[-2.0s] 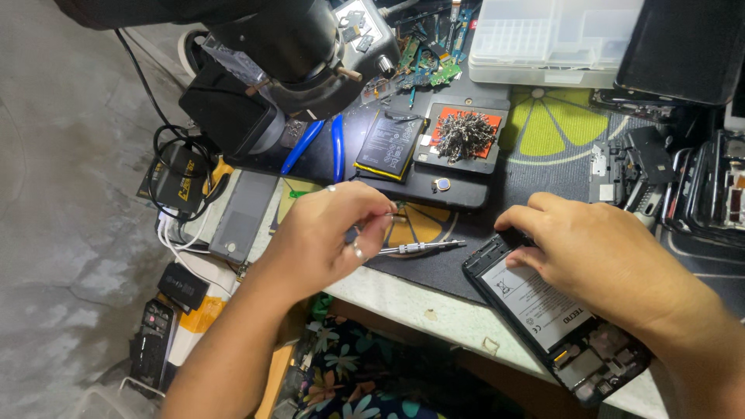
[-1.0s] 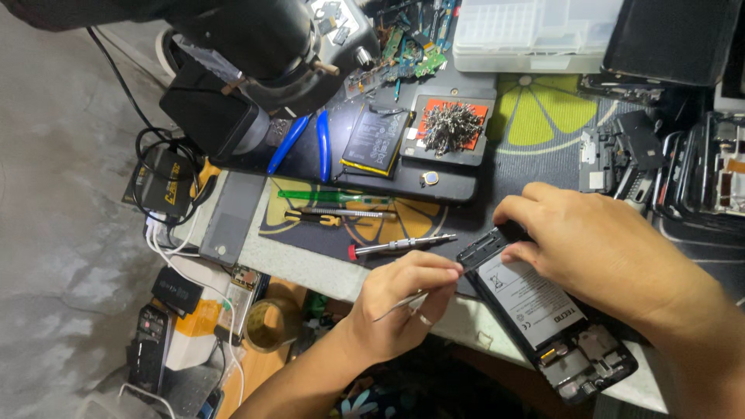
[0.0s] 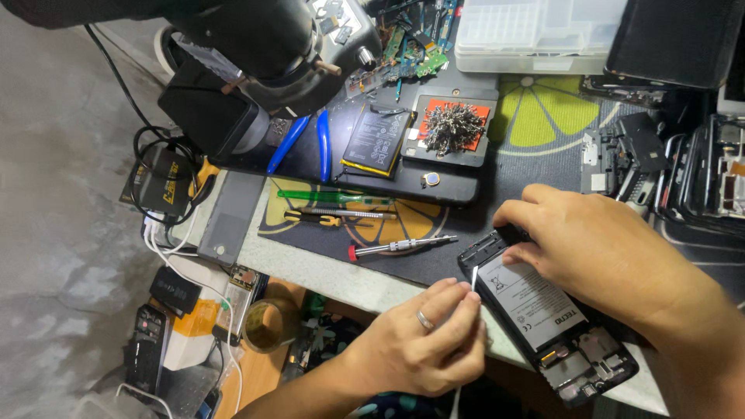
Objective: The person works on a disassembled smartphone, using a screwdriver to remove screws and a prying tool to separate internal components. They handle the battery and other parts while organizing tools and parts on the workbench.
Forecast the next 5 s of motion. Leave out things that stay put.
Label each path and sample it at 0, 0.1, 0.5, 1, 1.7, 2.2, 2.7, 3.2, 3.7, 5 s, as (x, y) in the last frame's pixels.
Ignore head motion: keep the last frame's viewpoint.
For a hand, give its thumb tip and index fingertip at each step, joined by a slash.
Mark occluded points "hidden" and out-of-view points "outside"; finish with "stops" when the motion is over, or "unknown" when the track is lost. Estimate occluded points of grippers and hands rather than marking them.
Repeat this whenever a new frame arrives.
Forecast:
opened Tecno smartphone: (547, 314) (547, 317) (543, 315) (535, 316) (540, 323) (540, 323) (540, 323) (540, 323) (540, 323) (530, 325)
flat metal prying tool: (464, 343) (465, 346) (476, 341) (437, 330) (380, 341) (455, 263) (500, 297) (566, 238) (454, 294) (398, 293)
black plastic phone speaker cover: (481, 249) (481, 249) (481, 249) (484, 239) (486, 224) (479, 231) (496, 209) (523, 167) (512, 171) (512, 171)
left hand: (468, 338)/(473, 326) (472, 334)/(478, 322) (474, 334)/(480, 318) (451, 296)/(459, 284) (409, 298)/(415, 286) (436, 264)/(456, 227) (483, 255)/(485, 241) (512, 217)/(513, 206) (455, 266)/(450, 258) (441, 274)/(438, 254)
right hand: (504, 261)/(500, 220) (503, 262)/(498, 222) (519, 258)/(498, 210) (512, 257)/(498, 219) (512, 218)/(507, 213) (497, 230)/(502, 225) (722, 62)/(672, 103) outside/(739, 119) (549, 191)/(549, 196) (491, 284)/(501, 241)

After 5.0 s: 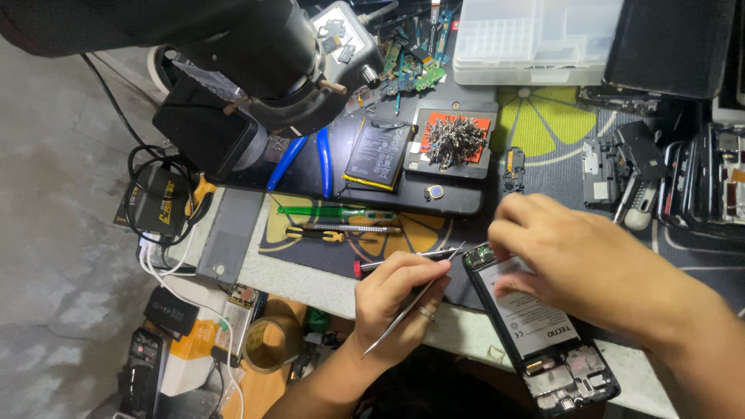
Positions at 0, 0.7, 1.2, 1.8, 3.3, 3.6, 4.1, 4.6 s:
opened Tecno smartphone: (539, 328) (502, 299) (541, 300) (543, 301) stops
flat metal prying tool: (413, 303) (400, 336) (422, 284) (458, 276) stops
silver screwdriver with red cap: (402, 260) (402, 260) (402, 260) (405, 248) (461, 239) (466, 247) stops
left hand: (447, 281)/(444, 261) (436, 311)/(438, 290) (386, 293)/(411, 264) (382, 265)/(396, 240) (471, 269)/(458, 238) (475, 271)/(465, 241) (477, 271)/(471, 247) (472, 264)/(472, 237)
right hand: (497, 289)/(504, 246) (493, 319)/(494, 247) (512, 298)/(500, 217) (515, 298)/(497, 207) (519, 296)/(492, 214) stops

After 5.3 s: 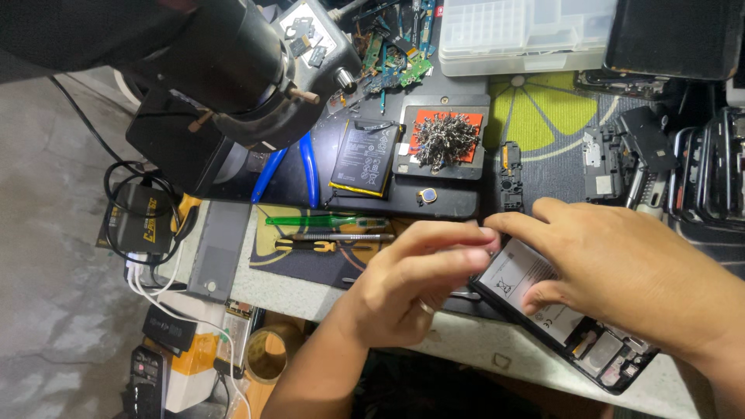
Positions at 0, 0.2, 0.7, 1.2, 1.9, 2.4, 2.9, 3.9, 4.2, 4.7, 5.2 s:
opened Tecno smartphone: (556, 313) (556, 314) (559, 313) (570, 321) (550, 312) (550, 308) (548, 307) (556, 305) stops
silver screwdriver with red cap: (480, 251) (463, 265) (471, 249) (478, 250) (464, 252) (425, 271) (410, 259) (447, 232) (468, 240) (479, 243) (485, 244)
left hand: (482, 289)/(476, 261) (483, 290)/(469, 261) (485, 287)/(465, 261) (468, 282)/(473, 265) (460, 282)/(462, 250) (449, 289)/(376, 255) (441, 274)/(357, 242) (450, 238)/(429, 206) (457, 247)/(455, 220) (456, 253)/(462, 231) (469, 256)/(479, 231)
right hand: (521, 306)/(492, 216) (519, 305)/(490, 216) (522, 309)/(493, 222) (531, 317)/(494, 221) (516, 303)/(486, 219) (499, 290)/(483, 240) (503, 268)/(482, 245) (524, 255)/(518, 220) stops

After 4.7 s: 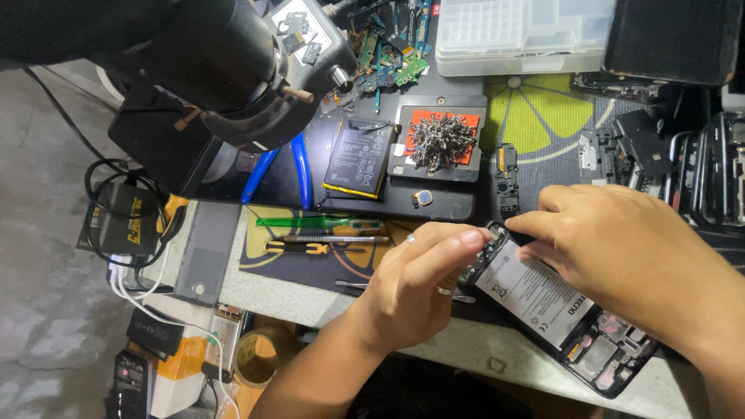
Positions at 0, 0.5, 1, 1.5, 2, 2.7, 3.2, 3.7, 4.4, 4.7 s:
opened Tecno smartphone: (555, 308) (556, 309) (554, 308) (528, 301) (521, 300) (547, 315) (548, 314) (556, 311) stops
silver screwdriver with red cap: (483, 246) (489, 247) (448, 239) (453, 234) (440, 251) (438, 251) (375, 269) (385, 265) (392, 259) (391, 257)
left hand: (458, 255)/(468, 233) (470, 258)/(485, 233) (458, 245)/(433, 213) (448, 247)/(444, 217) (454, 260)/(423, 228) (457, 257)/(419, 229) (394, 275)/(346, 255) (376, 274)/(369, 259) (363, 279)/(379, 256) (361, 278)/(380, 252)
right hand: (519, 258)/(518, 223) (521, 257)/(517, 224) (513, 269)/(517, 226) (505, 325)/(539, 251) (499, 324)/(512, 240) (511, 308)/(521, 228) (509, 311)/(481, 243) (515, 310)/(487, 266) (517, 295)/(499, 282) (513, 294)/(499, 282)

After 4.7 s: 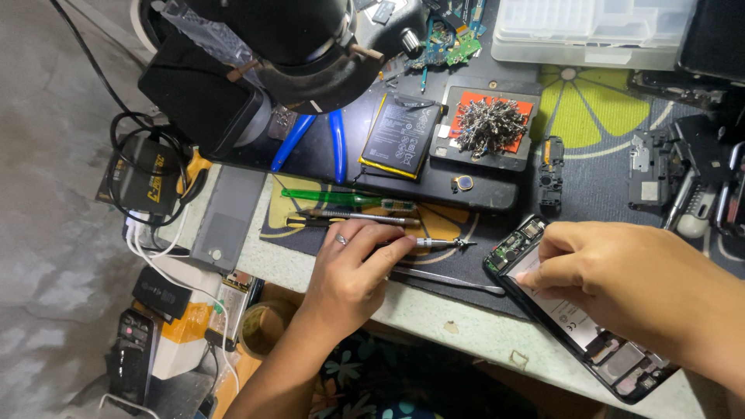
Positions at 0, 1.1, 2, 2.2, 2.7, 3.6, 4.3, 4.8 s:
opened Tecno smartphone: (579, 312) (585, 318) (574, 313) (577, 315) (575, 314) (579, 316) (599, 322) (599, 322)
flat metal prying tool: (439, 278) (439, 278) (418, 318) (429, 324) (435, 326) (453, 331) (401, 364) (408, 278)
left hand: (383, 261)/(410, 236) (337, 245)/(351, 226) (448, 311)/(442, 301) (455, 314)/(450, 311) (459, 324)/(457, 315) (463, 337)/(464, 327) (412, 323)/(430, 301) (382, 292)/(406, 260)
right hand: (535, 293)/(520, 280) (541, 290)/(523, 280) (536, 292)/(517, 280) (538, 290)/(518, 279) (539, 292)/(519, 281) (538, 296)/(526, 284) (583, 216)/(581, 192) (608, 196)/(632, 189)

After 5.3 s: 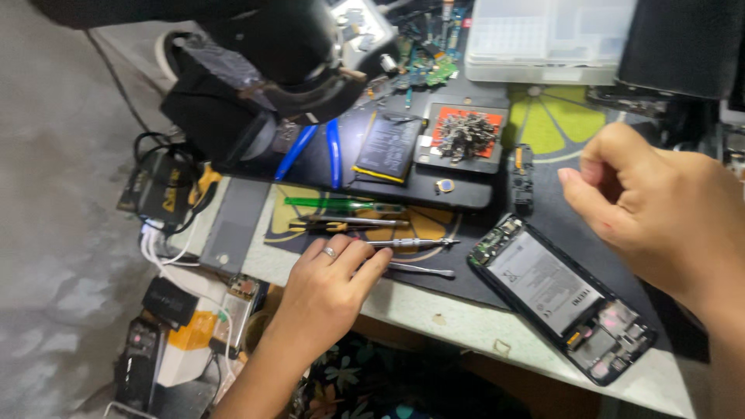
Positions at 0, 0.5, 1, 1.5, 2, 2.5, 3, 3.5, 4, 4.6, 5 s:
opened Tecno smartphone: (562, 299) (562, 299) (562, 299) (562, 299) (566, 325) (567, 309) (559, 303) (552, 301) (542, 297) stops
flat metal prying tool: (402, 267) (402, 267) (402, 267) (411, 275) (439, 282) (389, 263) (370, 255) (385, 248) (426, 288) (511, 299) hidden
left hand: (370, 274)/(384, 247) (350, 244)/(360, 215) (350, 242)/(360, 223) (388, 288)/(395, 276) (433, 295)/(434, 276) (384, 262)/(385, 240) (358, 247)/(365, 235) (356, 262)/(388, 228) (403, 292)/(400, 254) (488, 310)/(485, 300) (494, 308)/(495, 299)
right hand: (567, 176)/(599, 179) (548, 183)/(576, 185) (542, 187)/(577, 198) (499, 239)/(522, 227) (485, 296)/(505, 285) (532, 237)/(570, 232) (522, 277)/(532, 241) (533, 264)/(527, 243) (544, 263)/(530, 234) (537, 264)/(535, 242) (541, 260)/(534, 240)

